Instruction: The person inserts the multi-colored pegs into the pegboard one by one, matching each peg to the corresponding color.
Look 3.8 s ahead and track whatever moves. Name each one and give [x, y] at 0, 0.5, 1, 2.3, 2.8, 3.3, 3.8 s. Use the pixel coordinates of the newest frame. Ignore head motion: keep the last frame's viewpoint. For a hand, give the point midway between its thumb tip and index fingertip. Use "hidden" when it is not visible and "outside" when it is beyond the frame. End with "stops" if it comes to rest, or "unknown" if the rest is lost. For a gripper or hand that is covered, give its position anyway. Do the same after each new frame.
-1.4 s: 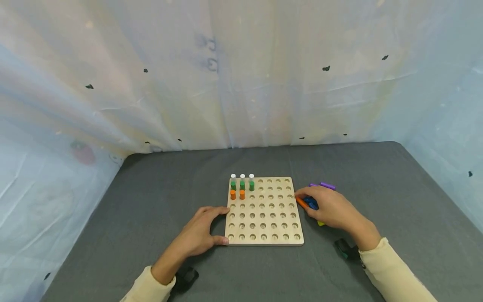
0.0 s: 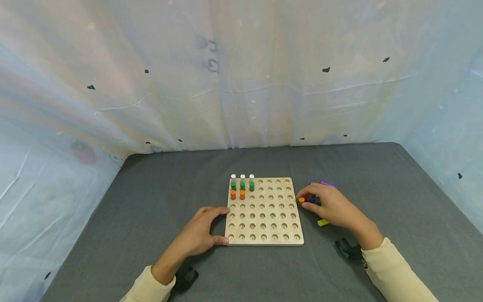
orange peg: [302, 200] [302, 199] [282, 192] [255, 192] [253, 194] stops
right hand: [297, 202] [297, 201] [278, 193] [251, 193] [248, 195] [247, 196] [254, 192]

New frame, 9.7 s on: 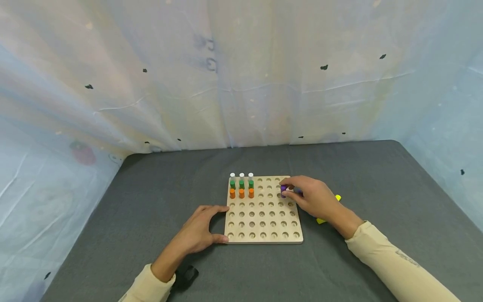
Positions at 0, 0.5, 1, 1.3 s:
purple peg: [284, 190] [273, 192] [261, 193] [251, 193]
right hand: [280, 192] [269, 194] [257, 194] [247, 194]

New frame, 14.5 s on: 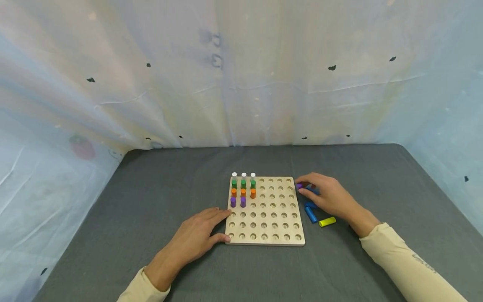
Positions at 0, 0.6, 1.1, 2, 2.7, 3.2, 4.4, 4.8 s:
purple peg: [300, 187] [277, 193] [259, 200] [253, 203] stops
right hand: [295, 188] [273, 194] [254, 199] [251, 202] [297, 209] [333, 200] [334, 210] [337, 204]

